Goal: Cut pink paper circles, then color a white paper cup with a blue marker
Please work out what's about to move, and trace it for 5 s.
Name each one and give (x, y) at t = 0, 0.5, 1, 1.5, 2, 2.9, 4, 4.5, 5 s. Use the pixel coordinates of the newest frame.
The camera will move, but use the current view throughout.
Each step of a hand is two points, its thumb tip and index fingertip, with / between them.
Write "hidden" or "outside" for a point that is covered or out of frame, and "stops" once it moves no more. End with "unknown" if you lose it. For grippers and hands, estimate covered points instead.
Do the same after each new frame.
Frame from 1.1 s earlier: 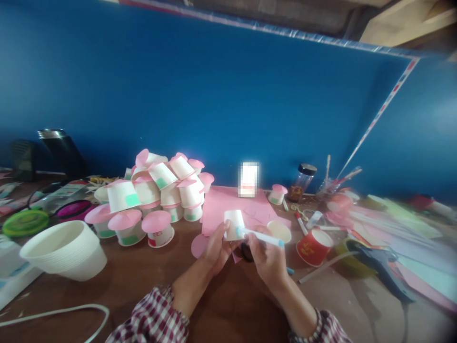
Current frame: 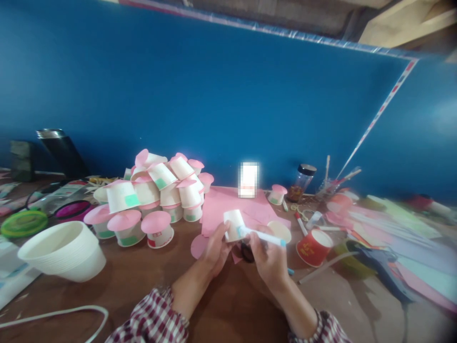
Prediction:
right hand: (254, 233)/(248, 234) (254, 233)/(249, 233) (253, 235)/(248, 235) (252, 235)/(247, 239) (253, 233)/(249, 241) (256, 230)/(252, 235) (252, 232)/(249, 244) stops

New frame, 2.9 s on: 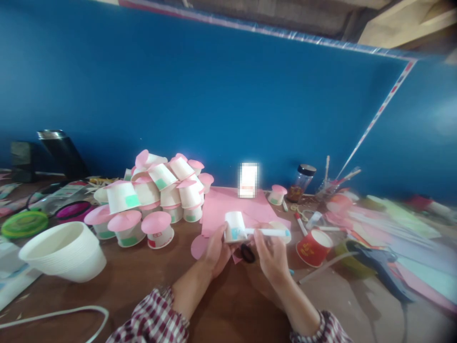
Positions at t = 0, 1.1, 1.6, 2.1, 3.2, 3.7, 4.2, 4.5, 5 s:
right hand: (256, 230)/(251, 235) (252, 232)/(249, 244) (253, 232)/(250, 246) (251, 233)/(248, 245) (254, 232)/(249, 239) (255, 232)/(250, 235) (254, 232)/(250, 243) stops

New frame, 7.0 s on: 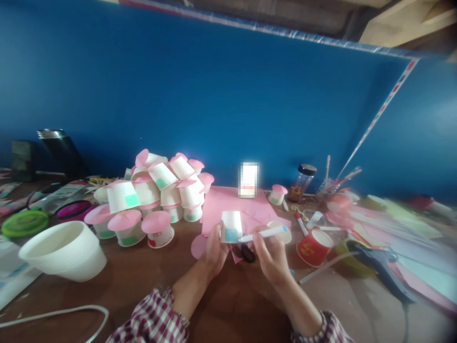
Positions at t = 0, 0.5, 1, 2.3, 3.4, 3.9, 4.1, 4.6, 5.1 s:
right hand: (255, 230)/(252, 244) (255, 232)/(251, 243) (255, 232)/(250, 244) (250, 236)/(246, 243) (247, 239)/(241, 242) (247, 238)/(242, 241) (247, 238)/(243, 241) (254, 231)/(249, 235) (253, 231)/(251, 234)

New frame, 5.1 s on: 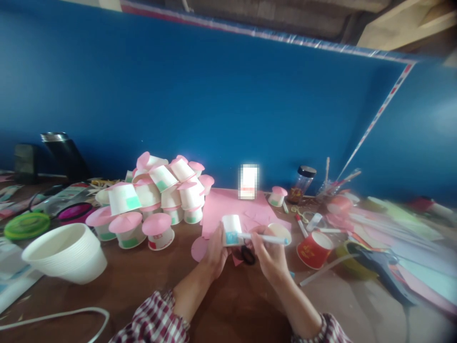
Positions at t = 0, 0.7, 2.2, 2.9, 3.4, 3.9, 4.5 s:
right hand: (253, 233)/(252, 236) (253, 232)/(251, 238) (255, 231)/(253, 238) (253, 232)/(252, 239) (251, 234)/(250, 241) (249, 236)/(248, 243) (249, 241)/(245, 245)

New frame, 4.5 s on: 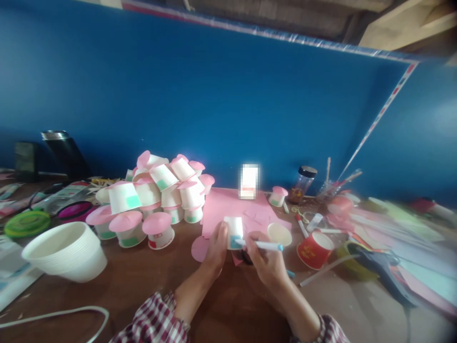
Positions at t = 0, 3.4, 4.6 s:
blue marker with white barrel: (262, 245) (266, 237) (268, 237)
left hand: (227, 224)/(232, 232) (225, 219)/(239, 227) (225, 220)/(243, 229)
right hand: (249, 241)/(245, 245) (255, 231)/(252, 240) (258, 231)/(254, 237)

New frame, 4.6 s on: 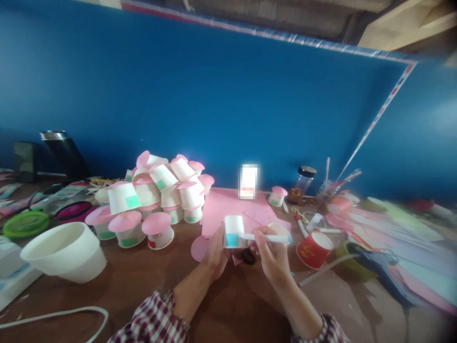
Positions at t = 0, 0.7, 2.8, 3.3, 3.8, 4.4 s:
left hand: (225, 220)/(242, 229) (224, 221)/(238, 231) (224, 222)/(233, 232) (224, 225)/(230, 223) (227, 223)/(233, 226) (228, 223)/(233, 229)
right hand: (258, 231)/(254, 237) (254, 233)/(252, 238) (251, 236)/(248, 245) (253, 235)/(250, 243) stops

